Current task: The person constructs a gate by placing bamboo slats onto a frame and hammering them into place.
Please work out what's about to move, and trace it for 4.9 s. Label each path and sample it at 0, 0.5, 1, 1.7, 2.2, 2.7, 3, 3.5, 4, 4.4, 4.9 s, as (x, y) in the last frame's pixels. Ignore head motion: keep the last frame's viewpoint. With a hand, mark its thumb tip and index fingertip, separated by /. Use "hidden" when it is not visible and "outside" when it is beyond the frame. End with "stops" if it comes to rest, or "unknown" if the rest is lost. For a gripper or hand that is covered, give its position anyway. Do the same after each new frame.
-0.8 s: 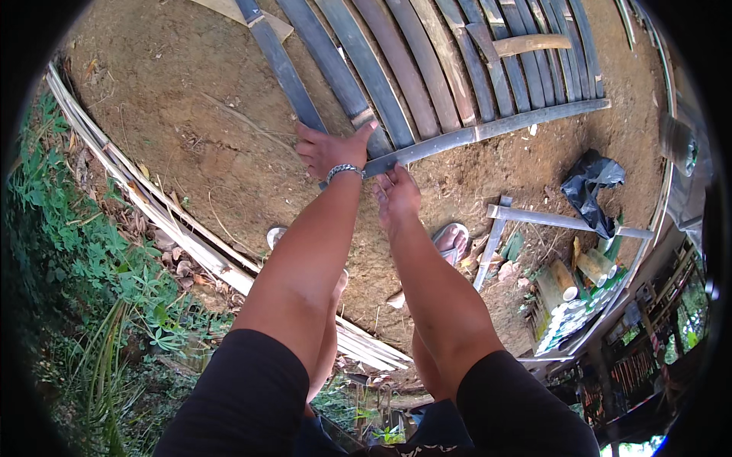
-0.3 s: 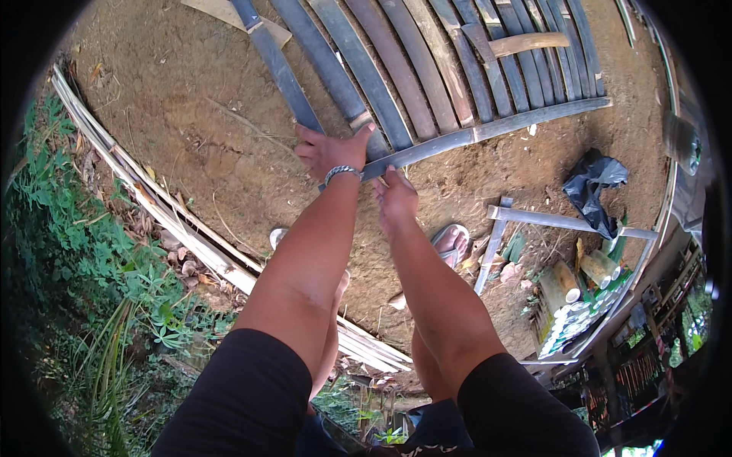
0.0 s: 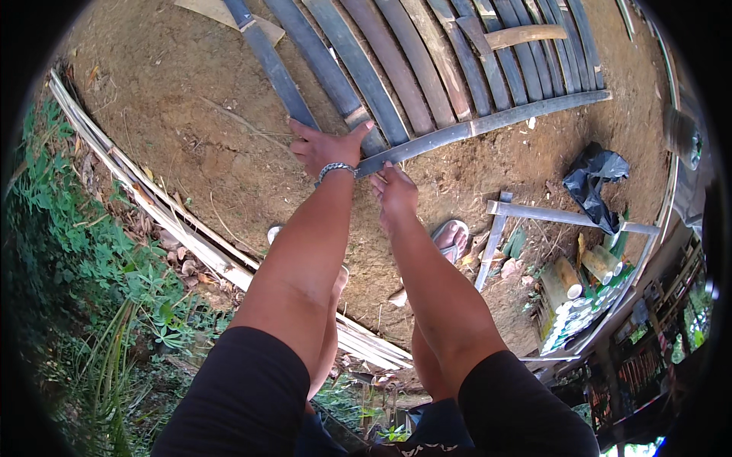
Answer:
left hand: (369, 129)/(287, 129) (363, 132)/(284, 131) (357, 132)/(289, 128) (355, 134)/(294, 120) (352, 139)/(318, 114) (349, 138)/(330, 114) (349, 137)/(330, 113) (330, 135)/(308, 114) (246, 34)/(244, 38) (236, 29)/(244, 39) (239, 32)/(234, 38)
right hand: (386, 163)/(384, 164) (370, 169)/(379, 146) (375, 157)/(376, 139) (370, 162)/(373, 139) (370, 172)/(373, 141) (371, 175)/(372, 143) (395, 152)/(385, 125) (436, 62)/(427, 30) (432, 161)/(414, 141) (434, 159)/(419, 144) (451, 160)/(436, 147)

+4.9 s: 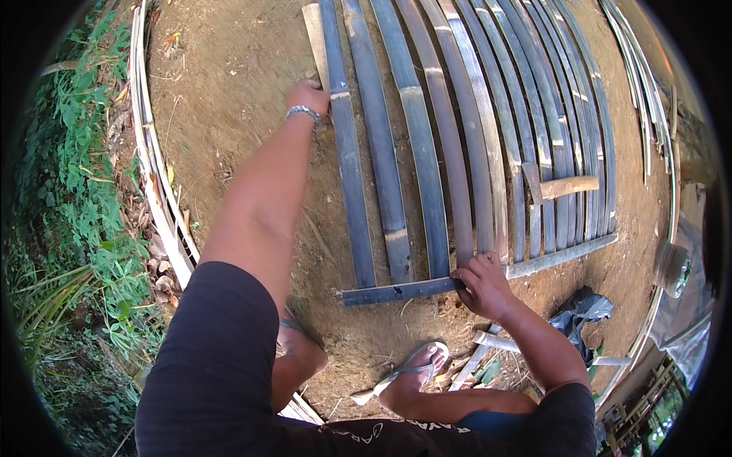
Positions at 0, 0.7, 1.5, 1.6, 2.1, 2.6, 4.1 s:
hammer with wooden handle: (560, 187) (560, 187) (565, 193) (562, 199) (538, 253) (532, 269) (513, 280)
short pale wooden strip: (320, 57) (256, 166) stops
left hand: (326, 87)/(318, 90) (277, 221)/(259, 213) (384, 276)/(396, 248) (380, 276)/(395, 248) (375, 276)/(390, 241) (393, 230)/(400, 202) (396, 227)/(401, 197)
right hand: (463, 290)/(455, 275) (456, 277)/(450, 264) (547, 202)/(546, 177) (547, 201)/(545, 180) (523, 241)/(536, 227) (524, 259)/(538, 233) (406, 278)/(416, 269)

